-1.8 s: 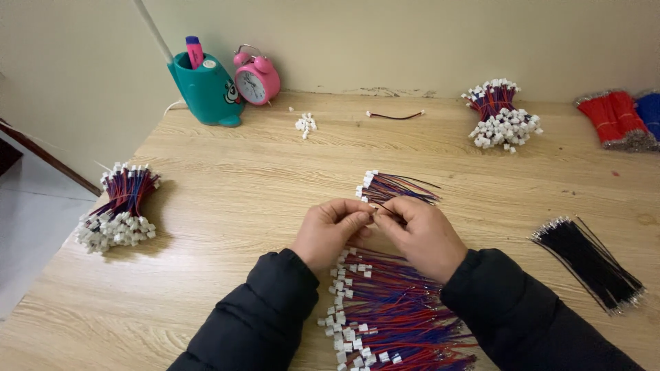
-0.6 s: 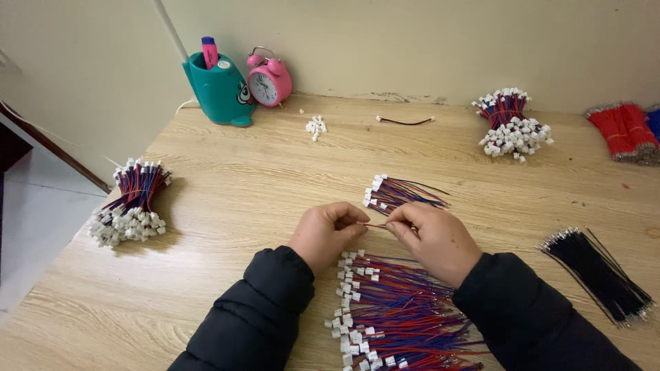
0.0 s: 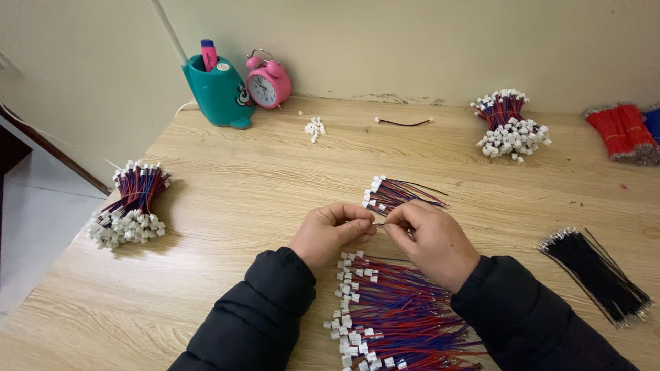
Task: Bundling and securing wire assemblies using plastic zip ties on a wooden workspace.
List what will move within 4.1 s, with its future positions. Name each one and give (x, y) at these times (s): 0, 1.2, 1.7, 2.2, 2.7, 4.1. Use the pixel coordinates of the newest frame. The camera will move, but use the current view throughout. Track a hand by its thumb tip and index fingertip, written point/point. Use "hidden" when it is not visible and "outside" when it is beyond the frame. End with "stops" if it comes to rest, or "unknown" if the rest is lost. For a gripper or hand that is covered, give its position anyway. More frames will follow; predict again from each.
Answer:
red and blue wire assembly with white connector: (379, 225) (381, 226) (384, 226) (386, 210) (401, 218) (401, 218)
left hand: (370, 223)/(371, 216) (369, 224)/(368, 212) (379, 228)/(378, 217) (359, 217)/(367, 200) (376, 242)/(374, 233) (371, 238)/(373, 231)
right hand: (389, 225)/(388, 226) (387, 229)/(393, 232) (387, 229)/(389, 231) (393, 240)/(393, 233) (533, 231)/(547, 234) (651, 214)/(650, 249)

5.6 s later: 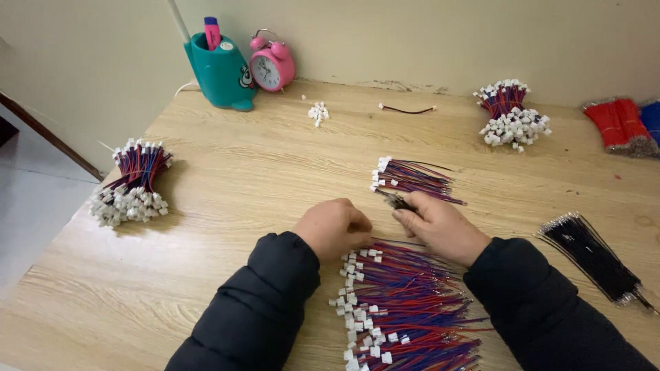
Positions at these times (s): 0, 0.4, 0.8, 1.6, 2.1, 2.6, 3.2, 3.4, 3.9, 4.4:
red and blue wire assembly with white connector: (390, 242) (393, 248) (391, 232) (395, 225) (396, 226) (396, 225) (388, 216) stops
left hand: (376, 240)/(371, 228) (376, 243)/(374, 235) (375, 227)/(381, 219) (387, 214)/(384, 213) (388, 212)/(386, 207) (384, 211)/(384, 206) (376, 203)/(379, 204) (376, 202)/(380, 204) (380, 201)/(383, 204) (385, 201)/(385, 202)
right hand: (399, 212)/(396, 218) (397, 211)/(394, 224) (401, 216)/(397, 216) (396, 216)/(389, 217) (386, 217)/(383, 215) (387, 209)/(384, 207) (396, 215)/(392, 211) (392, 215)/(391, 215) (392, 213)/(395, 217) (392, 210)/(389, 210)

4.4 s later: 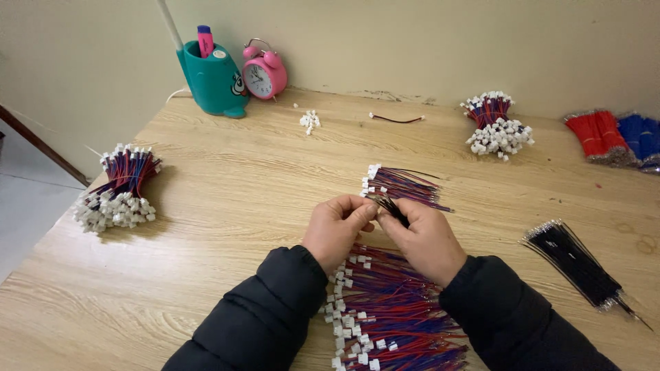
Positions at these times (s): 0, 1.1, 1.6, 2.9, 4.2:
red and blue wire assembly with white connector: hidden (377, 239) (378, 231) (379, 219) hidden
left hand: (374, 206)/(374, 207) (362, 238)/(362, 229) (371, 222)/(370, 217) (366, 214)/(368, 201) (372, 239)/(369, 230)
right hand: (380, 215)/(377, 215) (382, 220)/(381, 230) (379, 223)/(373, 228) (387, 218)/(387, 219) (387, 217)/(386, 221)

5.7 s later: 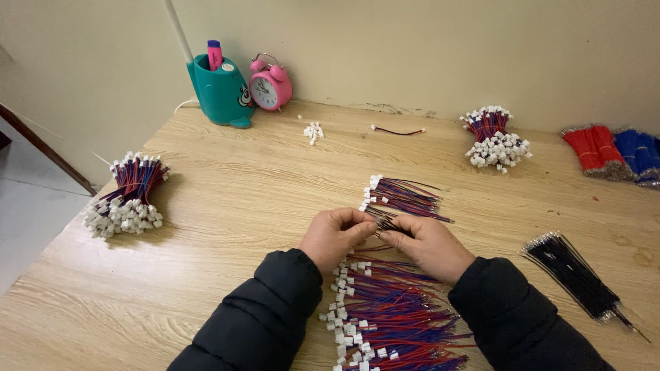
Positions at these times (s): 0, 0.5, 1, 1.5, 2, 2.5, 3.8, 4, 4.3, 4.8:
bunch of black wires: (387, 222) (401, 218) (403, 217) (402, 217) (402, 218) (398, 220) (386, 219) (387, 221) (398, 221) (398, 219)
red and blue wire assembly with white connector: (377, 248) (377, 248) (377, 248) (377, 248) (377, 248) (377, 248) (378, 230) stops
right hand: (382, 230)/(380, 236) (385, 225)/(384, 226) (390, 228)/(390, 228) (393, 223)/(392, 231) (392, 222)/(392, 229) (388, 223)/(385, 226) stops

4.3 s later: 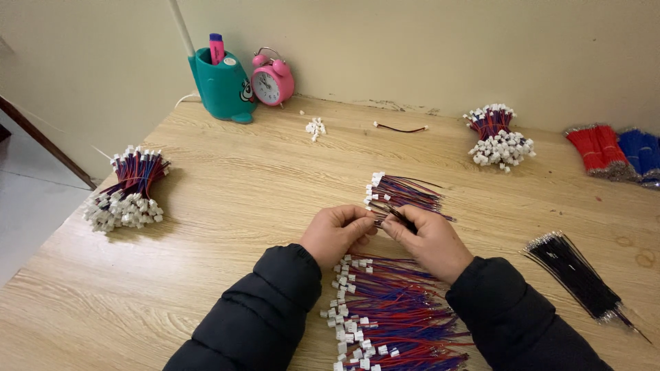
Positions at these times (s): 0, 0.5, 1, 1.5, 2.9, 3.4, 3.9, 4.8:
bunch of black wires: (400, 218) (400, 217) (402, 216) (401, 216) (385, 245) (388, 239) (386, 225) (397, 217)
red and blue wire assembly with white connector: hidden hidden hidden hidden (372, 257) (373, 247) (381, 239) (381, 231)
left hand: (372, 220)/(375, 219) (370, 218)/(374, 218) (371, 220)/(376, 217) (367, 214)/(372, 215) (361, 217)/(363, 207) (356, 243)/(360, 231) (369, 232)/(372, 227) (370, 224)/(372, 226)
right hand: (388, 224)/(387, 225) (388, 221)/(386, 222) (389, 224)/(389, 226) (392, 223)/(390, 225) (384, 256)/(387, 247) (389, 251)/(394, 245) (388, 231)/(386, 233) (386, 225)/(382, 221)

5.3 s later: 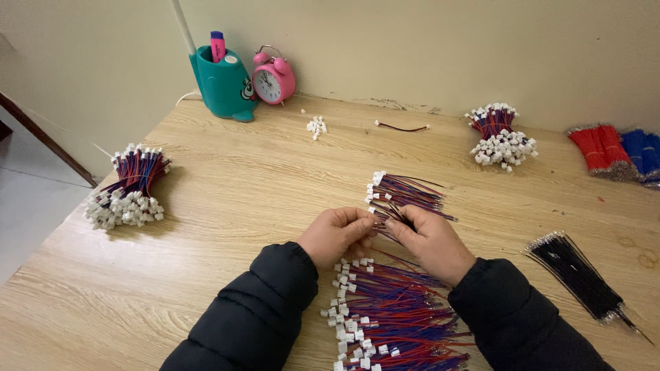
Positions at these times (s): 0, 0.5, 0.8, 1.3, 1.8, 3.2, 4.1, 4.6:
red and blue wire assembly with white connector: hidden hidden hidden hidden hidden (383, 249) (384, 232) (385, 232)
left hand: (370, 223)/(375, 225) (375, 225)/(375, 226) (369, 218)/(376, 218) (365, 216)/(371, 214) (369, 212)/(372, 218) (363, 248)/(360, 234) (375, 227)/(373, 222) (370, 221)/(374, 218)

